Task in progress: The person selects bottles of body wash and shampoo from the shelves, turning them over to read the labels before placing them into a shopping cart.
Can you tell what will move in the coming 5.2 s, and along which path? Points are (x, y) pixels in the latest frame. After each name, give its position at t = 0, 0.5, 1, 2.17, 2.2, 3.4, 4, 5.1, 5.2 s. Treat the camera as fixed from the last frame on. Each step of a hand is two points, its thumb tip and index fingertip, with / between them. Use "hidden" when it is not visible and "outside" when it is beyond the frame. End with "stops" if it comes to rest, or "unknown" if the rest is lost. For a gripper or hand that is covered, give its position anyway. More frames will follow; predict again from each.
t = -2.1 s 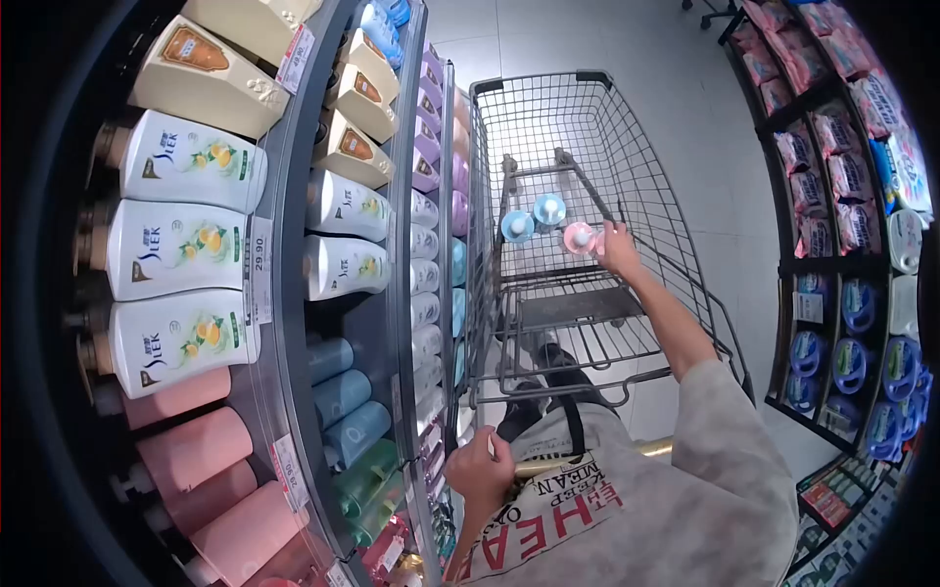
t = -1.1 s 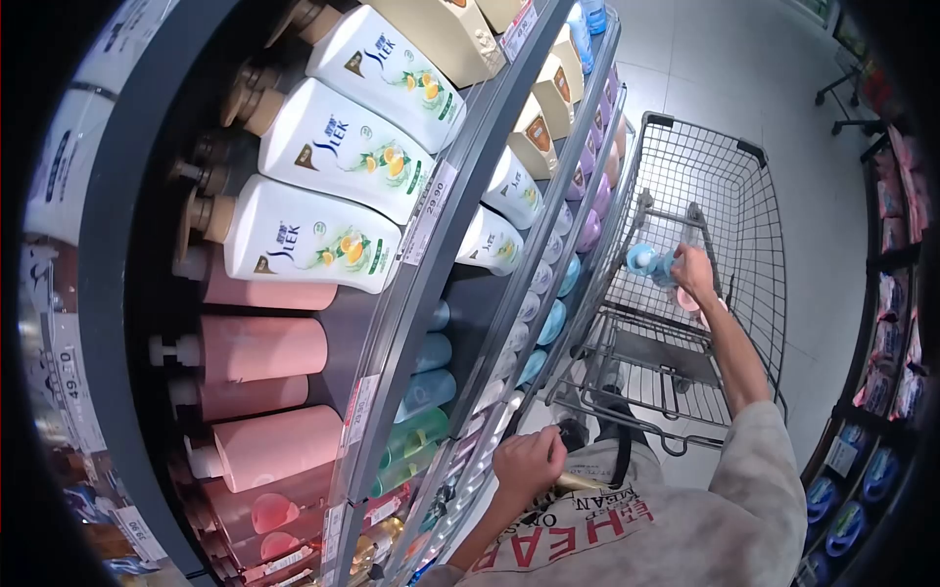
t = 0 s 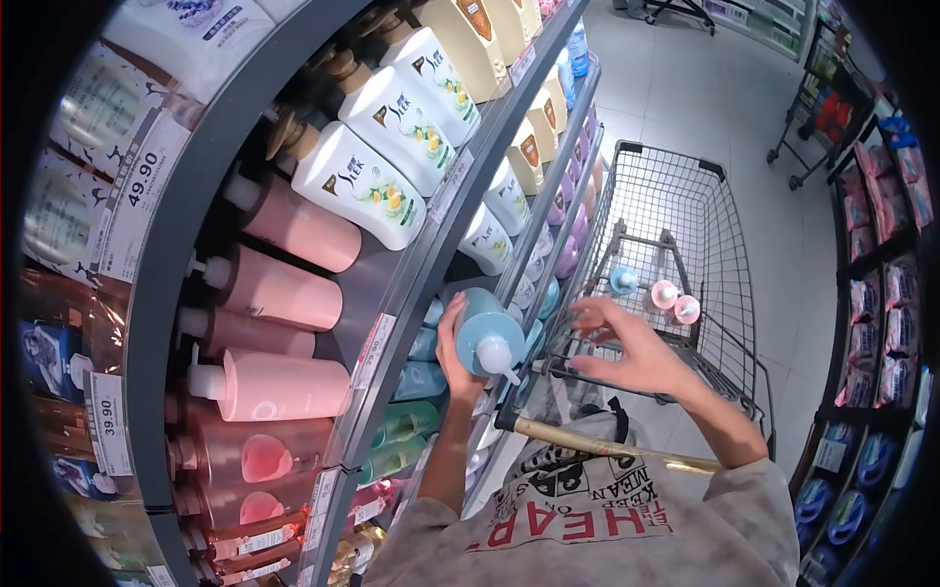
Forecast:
light blue pump bottle: (486, 332) (454, 312) (456, 301) stops
light blue pump bottle: (623, 280) (623, 280) (623, 280) (623, 280) (623, 280) (625, 276) (632, 279) (450, 362) (442, 355)
left hand: (501, 334)/(460, 301) (485, 321)/(446, 299) (477, 310)/(441, 292) (473, 292)/(430, 297) (474, 292)/(431, 299) (495, 346)/(468, 340) (502, 351)/(494, 342) (475, 353)/(434, 354) (476, 346)/(440, 347)
right hand: (576, 365)/(578, 306) (588, 393)/(591, 368) (589, 393)/(591, 370) (594, 391)/(593, 371) (594, 391)/(594, 370) (632, 288)/(636, 267) (645, 278)/(650, 263) (580, 398)/(572, 359) (583, 411)/(578, 375)

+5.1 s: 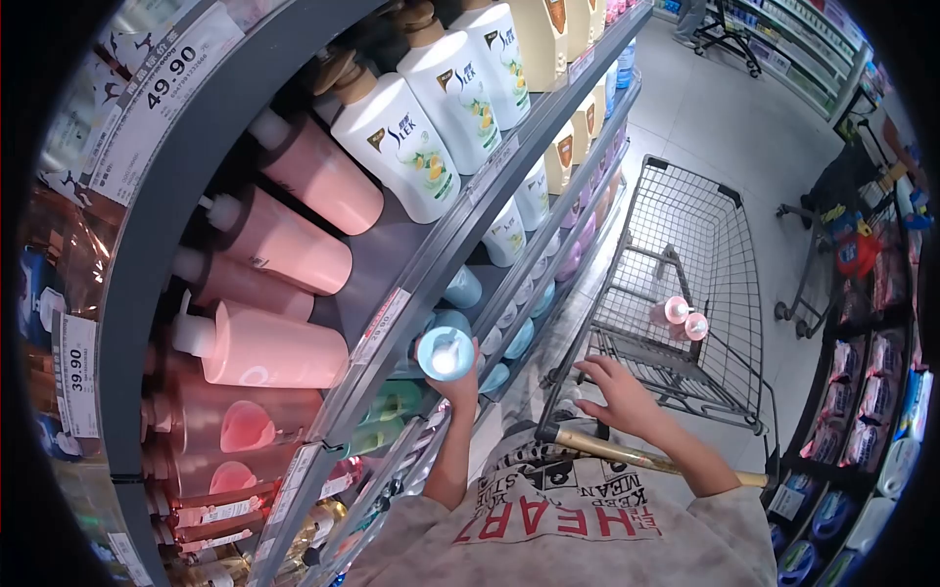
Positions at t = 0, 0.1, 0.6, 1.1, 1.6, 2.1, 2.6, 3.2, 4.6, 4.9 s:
light blue pump bottle: (446, 348) (441, 339) (442, 324) stops
pink pump bottle: (671, 311) (671, 311) (671, 311) (671, 311) (671, 311) (661, 314) (651, 318) (645, 325) (593, 332) (528, 278)
wire shopping cart: (676, 316) (677, 317) (678, 319) (675, 316) (669, 317) (669, 307) (644, 293) (654, 301) (668, 367) (673, 357)
left hand: (475, 343)/(433, 337) (478, 335)/(440, 331) (468, 323)/(421, 324) (469, 320)/(428, 331) (478, 357)/(454, 340) (572, 409)/(571, 379) (551, 397)/(548, 374) (553, 400)/(551, 376) (554, 377)/(506, 355) (587, 434)/(588, 413)
right hand: (579, 406)/(577, 366) (578, 419)/(579, 383) (573, 423)/(570, 384) (564, 419)/(560, 386) (550, 406)/(547, 382) (658, 321)/(667, 303) (656, 325)/(661, 311) (646, 329)/(654, 311) (572, 364)/(591, 315) (473, 332)/(503, 211)

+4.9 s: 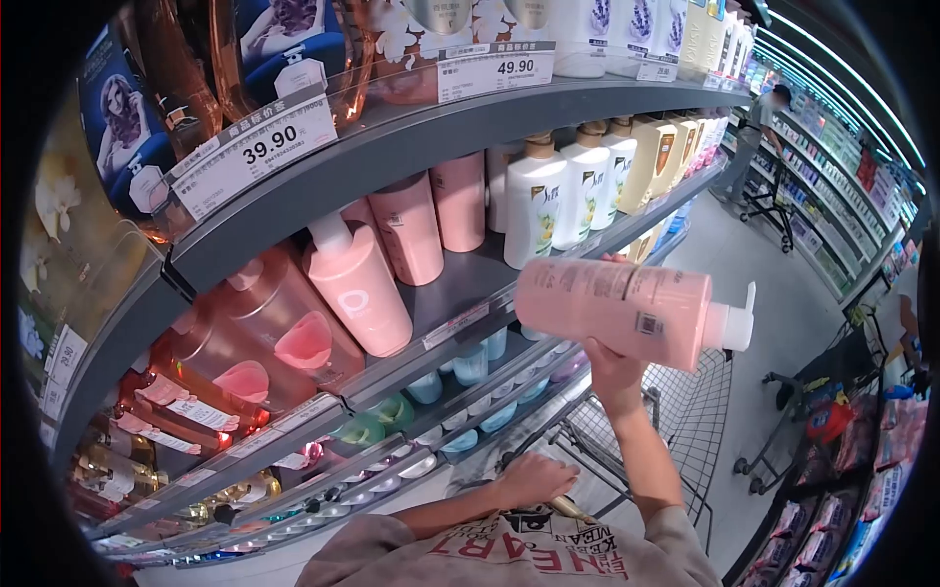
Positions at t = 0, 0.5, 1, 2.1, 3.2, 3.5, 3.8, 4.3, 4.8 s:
pink pump bottle: (620, 311) (471, 246) (426, 253) (426, 262) stops
pink pump bottle: (657, 446) (657, 446) (657, 446) (657, 446) (643, 440) (662, 409) (644, 406) (617, 372) (544, 235)
wire shopping cart: (658, 437) (647, 409) (651, 405) (657, 407) (659, 404) (667, 408) (667, 408) (667, 408) (644, 417)
left hand: (568, 486)/(573, 470) (569, 471)/(573, 453) (567, 473)/(574, 452) (560, 467)/(561, 455) (552, 449)/(556, 437) (577, 444)/(580, 417) (616, 456)/(623, 402) (593, 430)/(562, 379) (567, 494)/(556, 480)
right hand: (571, 336)/(620, 268) (448, 298)/(472, 231) (418, 298)/(452, 226) (653, 395)/(663, 388) (651, 446)/(657, 436) (677, 428)/(686, 406) (679, 400)/(681, 367) (591, 404)/(624, 359) (501, 282)/(548, 226)

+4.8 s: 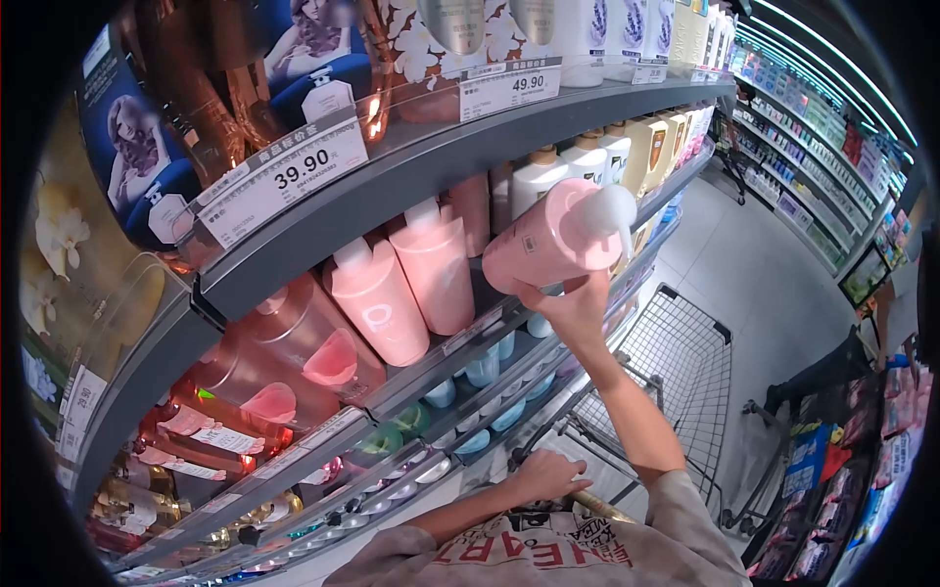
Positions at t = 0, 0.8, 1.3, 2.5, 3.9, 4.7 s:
pink pump bottle: (555, 239) (495, 241) (490, 241) (487, 246) (487, 246) hidden
wire shopping cart: (654, 404) (641, 400) (640, 411) (637, 450) outside outside
left hand: (588, 483)/(576, 471) (568, 489)/(557, 477) (561, 495)/(540, 495) (511, 549)/(520, 537) outside outside
right hand: (517, 286)/(558, 230) (477, 278)/(524, 229) (476, 283)/(516, 224) (547, 500)/(559, 488) outside outside

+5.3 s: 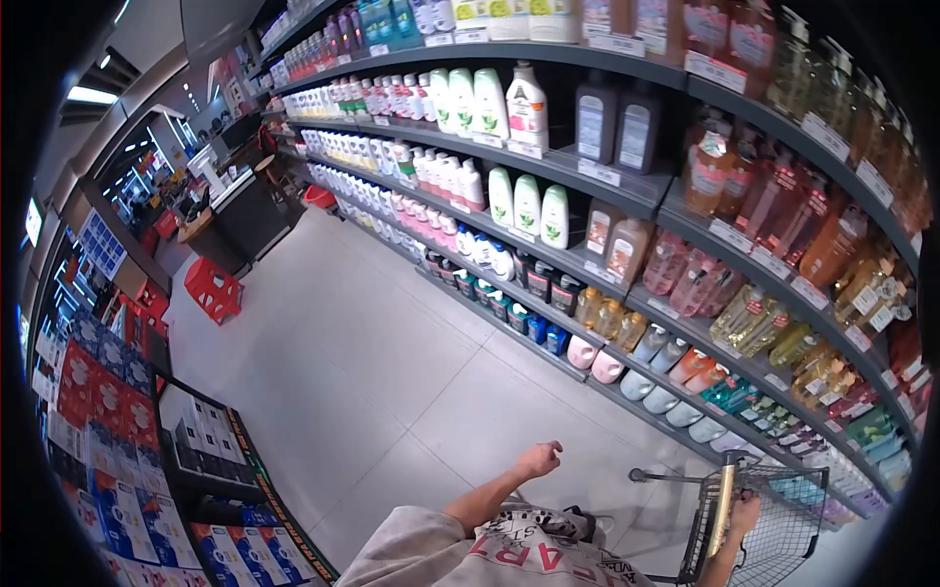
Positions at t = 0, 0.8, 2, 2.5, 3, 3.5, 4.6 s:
wire shopping cart: (764, 521) (666, 459) (422, 321) (365, 276) (330, 240) (310, 228) (287, 189)
left hand: (555, 461)/(559, 450) (402, 415)/(401, 411) (281, 353)/(283, 354) (281, 297)/(285, 296) (276, 279)/(278, 280) (238, 284)/(239, 287) (253, 229)/(253, 231)
right hand: (740, 495)/(746, 496) (635, 427)/(642, 437) (422, 291)/(430, 296) (369, 261)/(374, 263) (335, 233)/(338, 235) (320, 217)/(323, 217) (295, 183)/(295, 187)

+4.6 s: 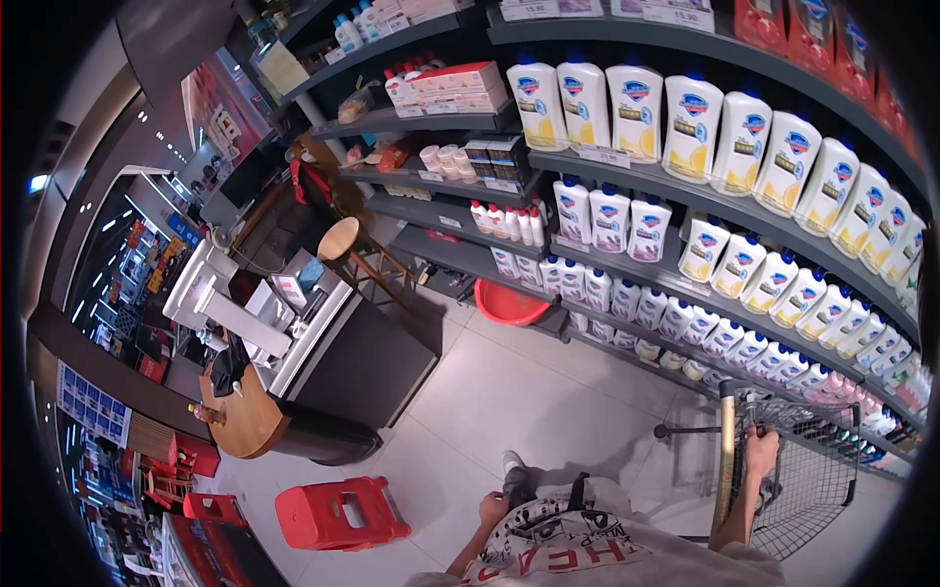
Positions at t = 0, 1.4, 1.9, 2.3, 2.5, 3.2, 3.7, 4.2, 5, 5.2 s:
wire shopping cart: (786, 470) (638, 352) (613, 324) (573, 299) (554, 289) (508, 286) (506, 297) (509, 305) (559, 343) (569, 354)
left hand: (506, 496)/(504, 496) (446, 333)/(446, 334) (473, 306)/(478, 305) (450, 292)/(450, 294) (447, 291)/(449, 295) (416, 157)/(414, 147) (428, 153)/(429, 145) (440, 174)/(443, 170) (508, 243)/(519, 233) (548, 201)/(552, 183)
right hand: (752, 427)/(758, 437) (591, 318)/(605, 334) (572, 301)/(578, 316) (543, 278)/(550, 292) (527, 272)/(537, 280) (466, 277)/(475, 281) (448, 279)/(461, 283) (452, 279)/(463, 283) (481, 282)/(492, 286) (486, 286)/(499, 289)

